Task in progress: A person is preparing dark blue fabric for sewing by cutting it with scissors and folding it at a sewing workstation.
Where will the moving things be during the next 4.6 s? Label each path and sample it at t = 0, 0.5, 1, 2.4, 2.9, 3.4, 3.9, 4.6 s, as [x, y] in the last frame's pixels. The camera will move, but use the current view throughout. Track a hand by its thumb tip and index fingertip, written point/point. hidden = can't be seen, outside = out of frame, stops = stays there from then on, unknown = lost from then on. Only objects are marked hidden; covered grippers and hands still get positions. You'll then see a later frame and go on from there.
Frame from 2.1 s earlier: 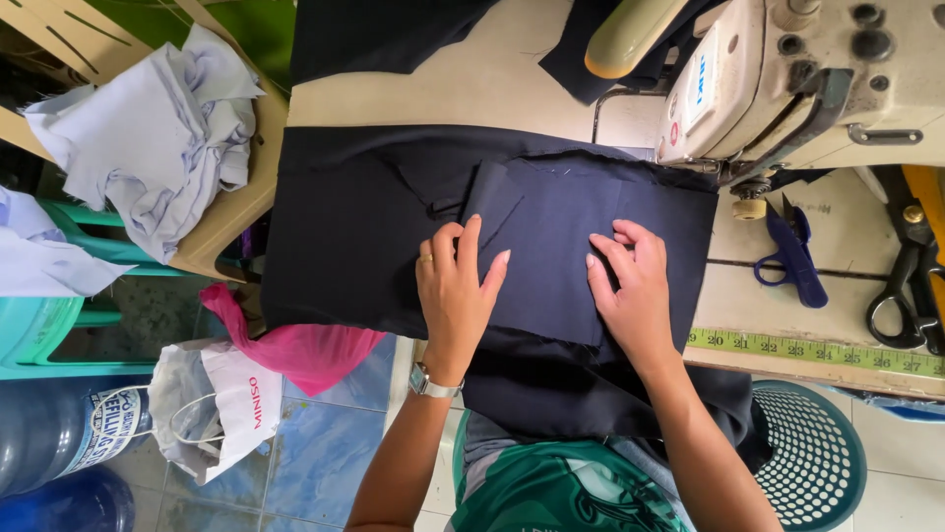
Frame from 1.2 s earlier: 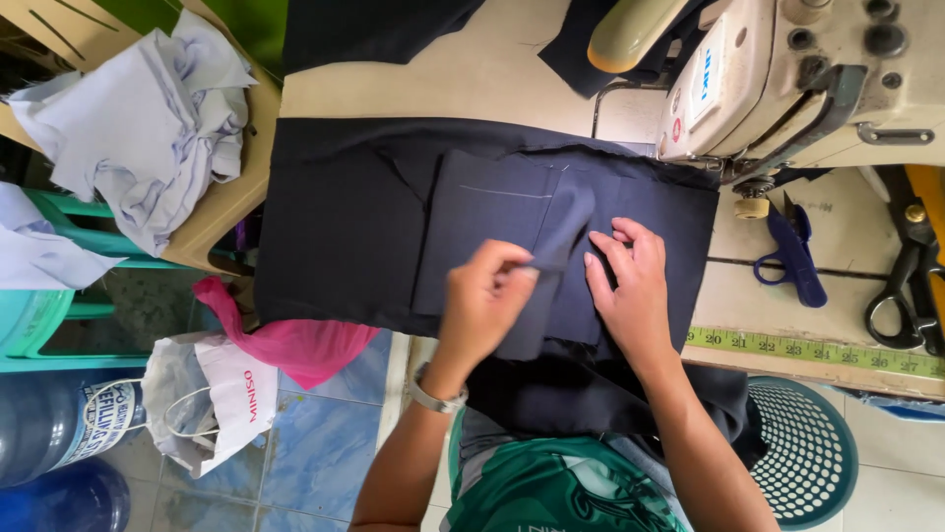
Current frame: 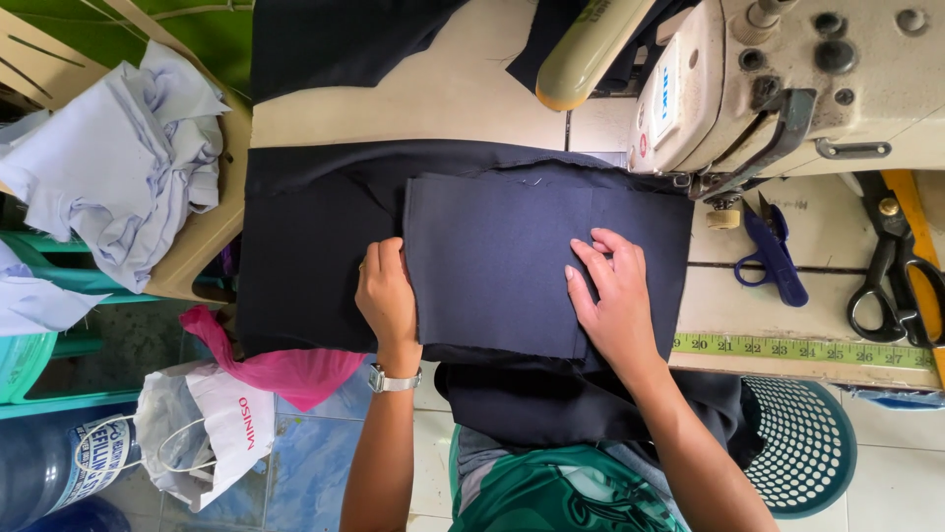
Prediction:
dark navy garment with pocket panel: [470, 263] [469, 264] [468, 263] [476, 276] [469, 279] stops
large black tailor's scissors: [887, 248] [887, 248] [887, 248] [887, 248] [919, 276] [638, 519] [597, 481] [589, 452]
left hand: [400, 247]/[401, 252] [393, 246]/[400, 249] [393, 246]/[398, 250] [596, 257]/[609, 212] [598, 245]/[607, 197] [588, 253]/[593, 206] stops
right hand: [571, 267]/[575, 244] [570, 269]/[575, 244] [520, 295]/[531, 246] [634, 417]/[620, 374] [912, 359]/outside outside outside [590, 499]/[582, 515]

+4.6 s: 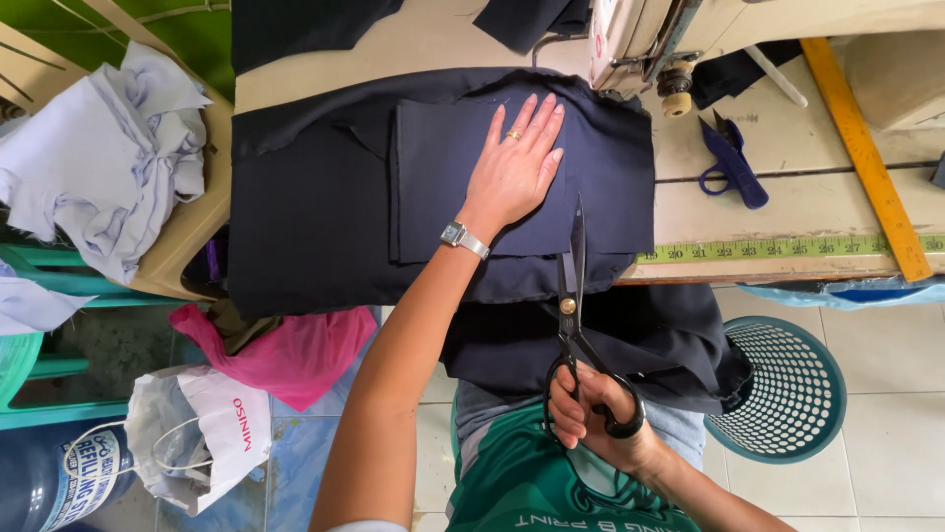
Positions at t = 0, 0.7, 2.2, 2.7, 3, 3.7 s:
dark navy garment with pocket panel: [446, 204] [446, 201] [443, 208] [446, 182] [450, 215] [449, 206]
large black tailor's scissors: [571, 322] [568, 270] [811, 140] [827, 114] stops
left hand: [559, 153]/[560, 109] [560, 148]/[554, 104] [383, 221]/[374, 222] [489, 226]/[498, 238] [604, 285]/[607, 277] [484, 229]/[475, 225]
right hand: [577, 372]/[573, 391] [552, 325]/[577, 354] [782, 204]/[817, 228] [744, 239]/[778, 191] [751, 378]/[719, 337] [583, 221]/[579, 225]

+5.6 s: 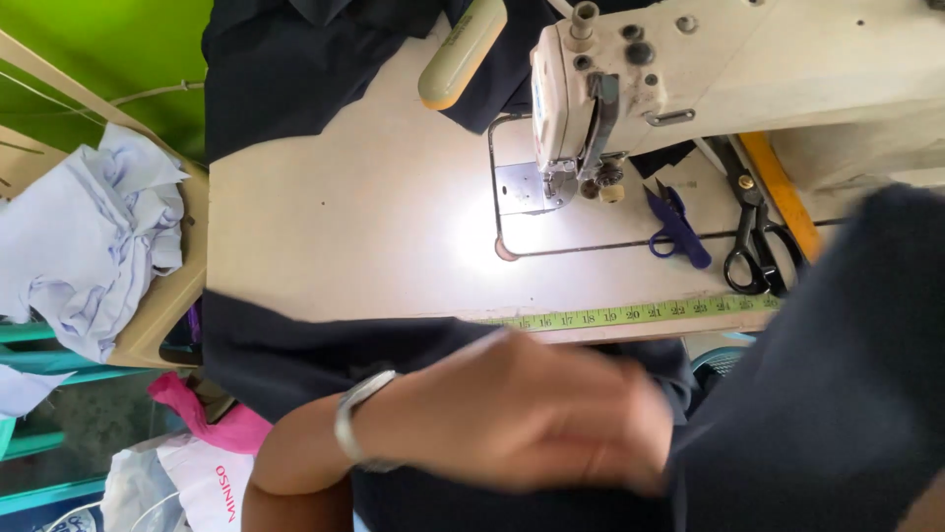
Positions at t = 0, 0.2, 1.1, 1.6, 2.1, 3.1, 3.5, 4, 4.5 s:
dark navy garment with pocket panel: [709, 436] [622, 401] [610, 369] [594, 387] [592, 363] [581, 387] [534, 387] [517, 378] [532, 375]
left hand: [635, 458]/[653, 458] [671, 321]/[667, 309] [593, 301]/[593, 296] [581, 335]/[586, 306] [552, 299]/[554, 319] [513, 343]/[485, 367] [452, 362]/[464, 346] [427, 350]/[457, 348] [421, 309]/[438, 303]
right hand: [892, 222]/[894, 190] [878, 219]/[887, 200] [688, 316]/[667, 298] [638, 349]/[615, 329] [553, 374]/[577, 369] [520, 404]/[520, 405] [511, 465]/[495, 407] [525, 338]/[556, 314] [583, 301]/[591, 291]

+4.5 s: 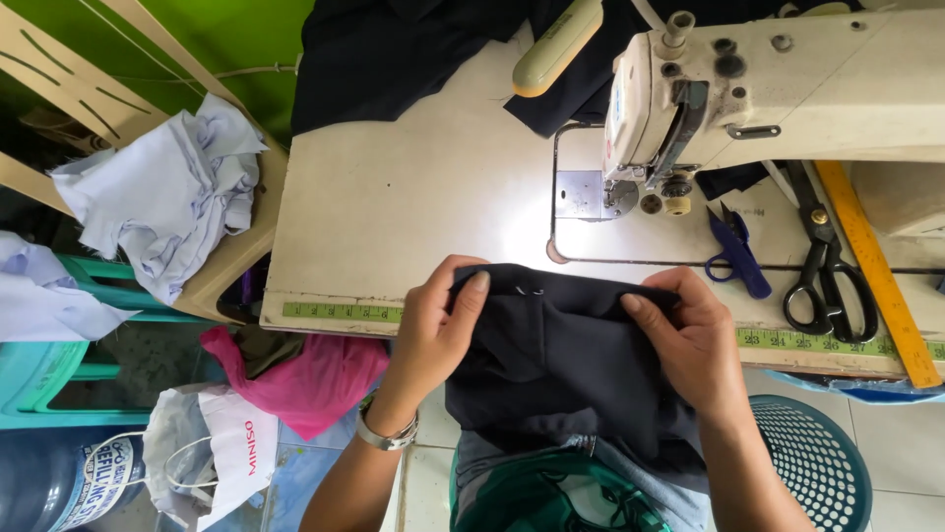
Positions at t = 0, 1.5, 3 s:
dark navy garment with pocket panel: [569, 362] [565, 359] [497, 330]
left hand: [474, 281]/[489, 279] [497, 286]/[504, 280] [391, 250]/[383, 227]
right hand: [628, 301]/[637, 294] [530, 340]/[566, 303] [567, 261]/[564, 251]

